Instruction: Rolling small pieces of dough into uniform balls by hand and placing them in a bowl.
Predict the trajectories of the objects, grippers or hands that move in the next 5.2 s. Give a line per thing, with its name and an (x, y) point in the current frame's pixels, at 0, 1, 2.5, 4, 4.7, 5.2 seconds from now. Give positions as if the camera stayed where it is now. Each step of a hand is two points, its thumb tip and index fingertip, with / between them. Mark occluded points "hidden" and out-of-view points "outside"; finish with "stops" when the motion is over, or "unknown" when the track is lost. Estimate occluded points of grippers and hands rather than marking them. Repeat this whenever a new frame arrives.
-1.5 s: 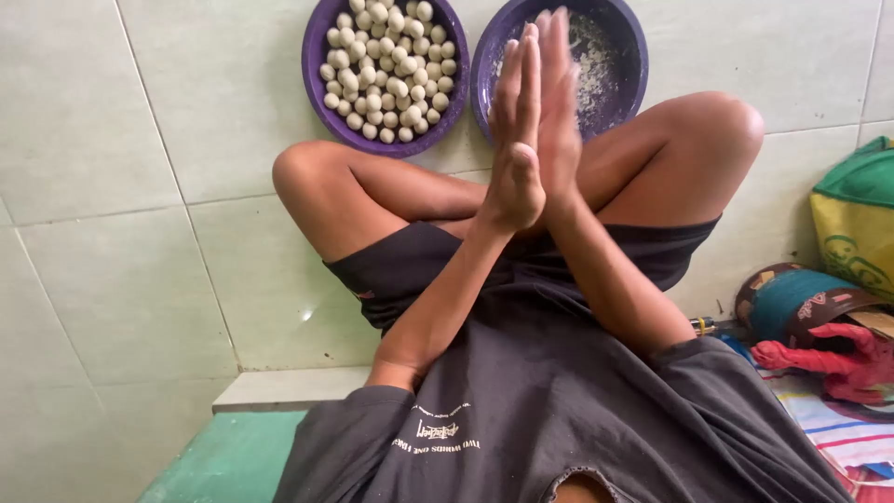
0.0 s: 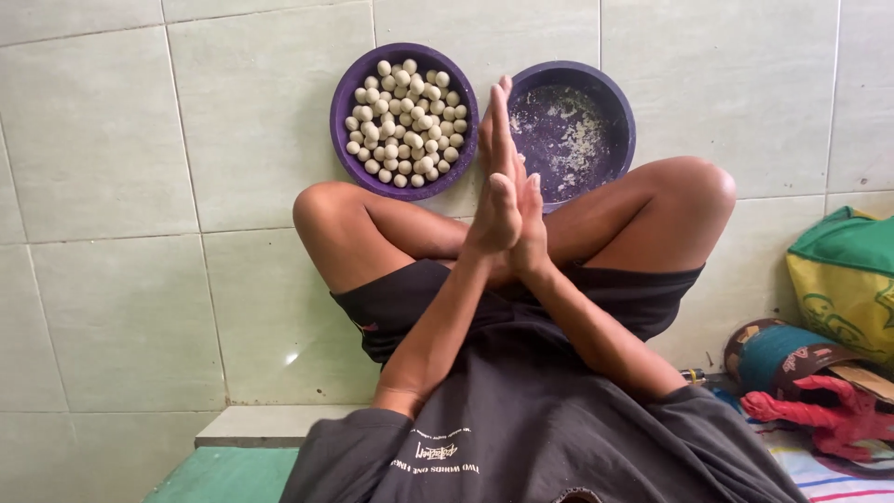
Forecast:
left hand: (497, 185)/(497, 87) (496, 184)/(498, 105) (501, 188)/(499, 125) (429, 155)/(420, 98) (402, 156)/(393, 119) (449, 158)/(444, 128)
right hand: (546, 174)/(513, 116) (565, 139)/(532, 95) (546, 156)/(516, 138) (482, 163)/(458, 160) (462, 121)/(445, 131) (470, 135)/(462, 125)

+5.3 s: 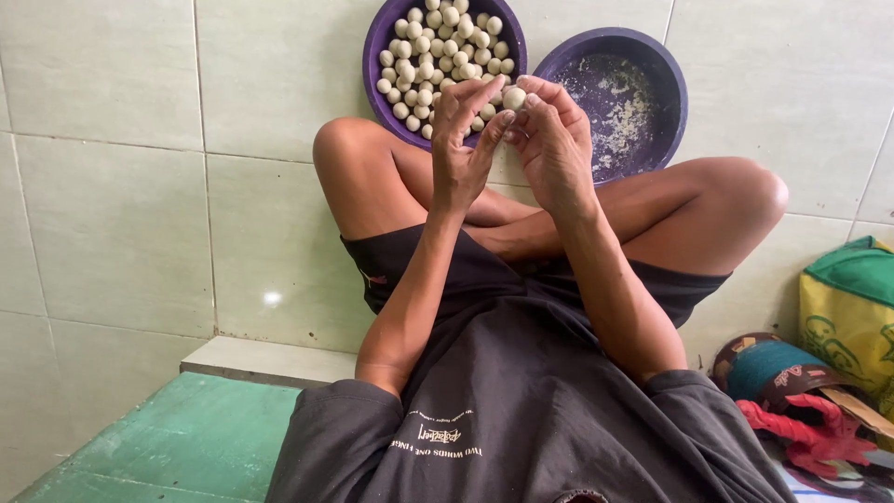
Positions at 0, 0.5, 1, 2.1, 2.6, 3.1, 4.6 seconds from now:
small pale dough ball: (513, 98) (521, 111) hidden hidden hidden hidden (579, 113)
left hand: (507, 114)/(501, 79) (522, 123)/(516, 86) (564, 111)/(551, 46) (597, 166)/(592, 91) (544, 132)/(543, 58) (565, 151)/(566, 76) (496, 104)/(484, 69)
right hand: (531, 96)/(522, 84) (553, 101)/(544, 74) (529, 131)/(525, 88) (560, 114)/(546, 74) (541, 128)/(518, 92) (560, 101)/(532, 69) (582, 109)/(577, 83)

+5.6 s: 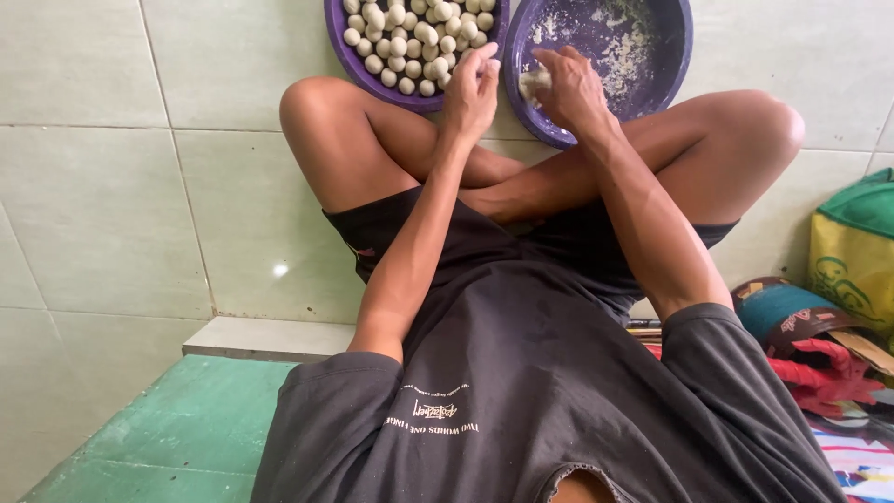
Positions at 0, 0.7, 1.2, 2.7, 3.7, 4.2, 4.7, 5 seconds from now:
rough lump of pale dough: (532, 85) (557, 53) hidden (540, 94) hidden hidden hidden hidden
small pale dough ball: hidden (601, 50) hidden (580, 80) hidden hidden hidden hidden
left hand: (492, 62)/(495, 46) (561, 48)/(569, 40) (564, 101)/(551, 61) (534, 92)/(534, 83) (536, 24)/outside (471, 32)/outside (483, 46)/outside (502, 48)/outside
right hand: (545, 92)/(534, 50) (604, 52)/(590, 70) (578, 50)/(568, 55) (599, 70)/(572, 70) (525, 46)/outside (451, 77)/(444, 19) (458, 93)/(450, 34) (484, 89)/(490, 31)

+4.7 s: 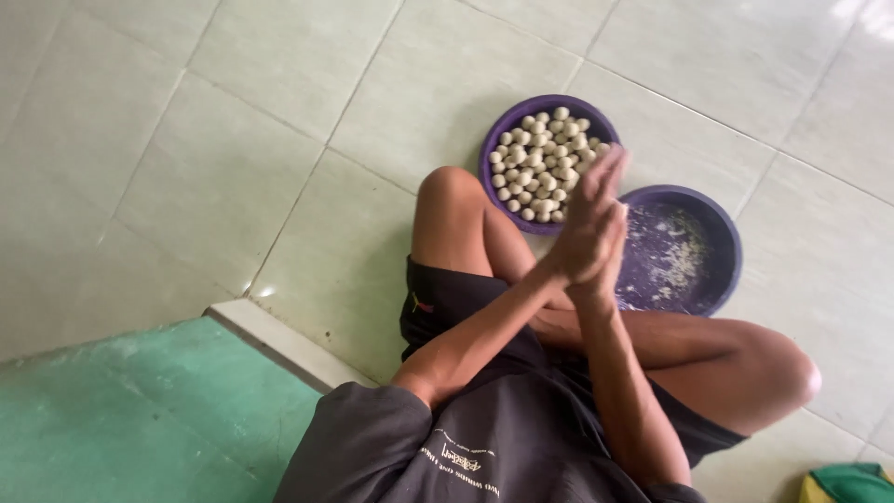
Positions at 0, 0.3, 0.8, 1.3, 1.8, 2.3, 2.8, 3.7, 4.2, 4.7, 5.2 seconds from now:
left hand: (619, 208)/(626, 156) (632, 214)/(650, 162) (662, 280)/(697, 210) (655, 243)/(674, 186) (658, 241)/(673, 199) (669, 245)/(694, 198) (665, 258)/(686, 209) (653, 256)/(677, 202) (670, 263)/(688, 210) (660, 269)/(679, 217) (658, 251)/(678, 196)
right hand: (567, 227)/(577, 188) (585, 234)/(604, 200) (626, 239)/(650, 207) (614, 243)/(641, 212) (621, 247)/(650, 216) (623, 255)/(655, 225) (631, 249)/(665, 218) (625, 252)/(660, 221) (616, 257)/(653, 226) (627, 257)/(666, 226) (612, 262)/(653, 232)

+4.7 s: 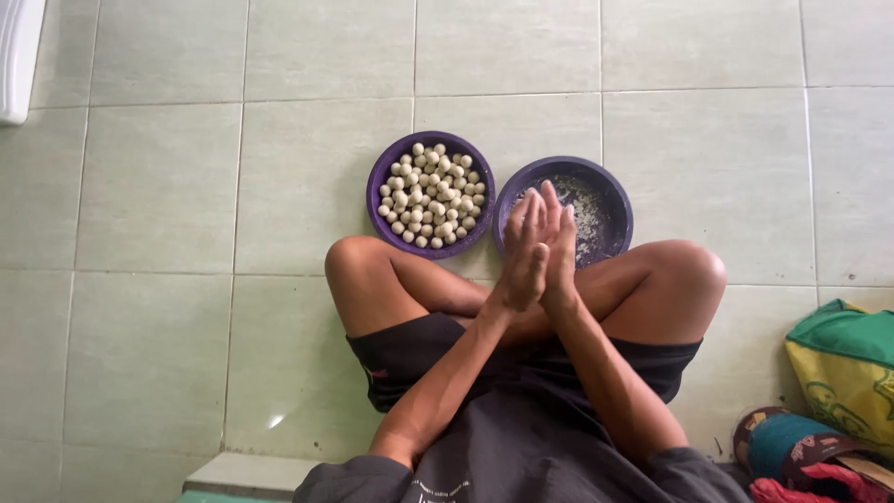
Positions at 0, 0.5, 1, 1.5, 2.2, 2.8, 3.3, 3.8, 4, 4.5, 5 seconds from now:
left hand: (546, 245)/(540, 195) (533, 233)/(528, 179) (551, 252)/(548, 190) (545, 244)/(539, 194) (529, 222)/(521, 182) (509, 207)/(518, 201) (507, 205)/(530, 190) (539, 215)/(548, 184) (544, 216)/(548, 178) (554, 242)/(549, 189) (539, 223)/(540, 176)
right hand: (531, 243)/(549, 201) (522, 253)/(542, 211) (529, 247)/(550, 204) (534, 251)/(557, 208) (523, 250)/(540, 202) (528, 245)/(542, 192) (532, 243)/(547, 193) (567, 209)/(542, 189) (565, 214)/(534, 192) (567, 212)/(540, 193) (558, 219)/(530, 206)

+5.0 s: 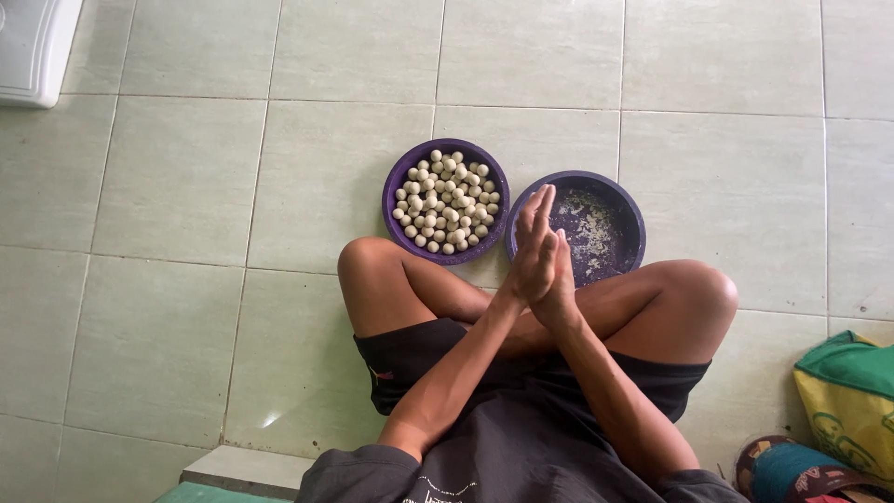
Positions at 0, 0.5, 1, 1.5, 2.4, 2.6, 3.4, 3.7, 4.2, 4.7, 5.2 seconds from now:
small pale dough ball: hidden hidden hidden hidden hidden (518, 251) (495, 227) (492, 212) hidden hidden hidden
left hand: (550, 235)/(553, 189) (557, 255)/(554, 206) (539, 239)/(541, 191) (536, 236)/(545, 191) (524, 216)/(531, 171) (460, 208)/(482, 185) (446, 210)/(465, 200) (447, 208)/(464, 200) (513, 247)/(514, 235) (536, 245)/(531, 221) (545, 242)/(544, 234)
right hand: (569, 233)/(542, 218) (575, 230)/(546, 220) (567, 237)/(538, 230) (564, 238)/(535, 233) (555, 225)/(525, 225) (527, 227)/(509, 231) (491, 223)/(496, 221) (497, 205)/(495, 205) (548, 256)/(542, 240) (530, 245)/(536, 238) (549, 248)/(542, 238)

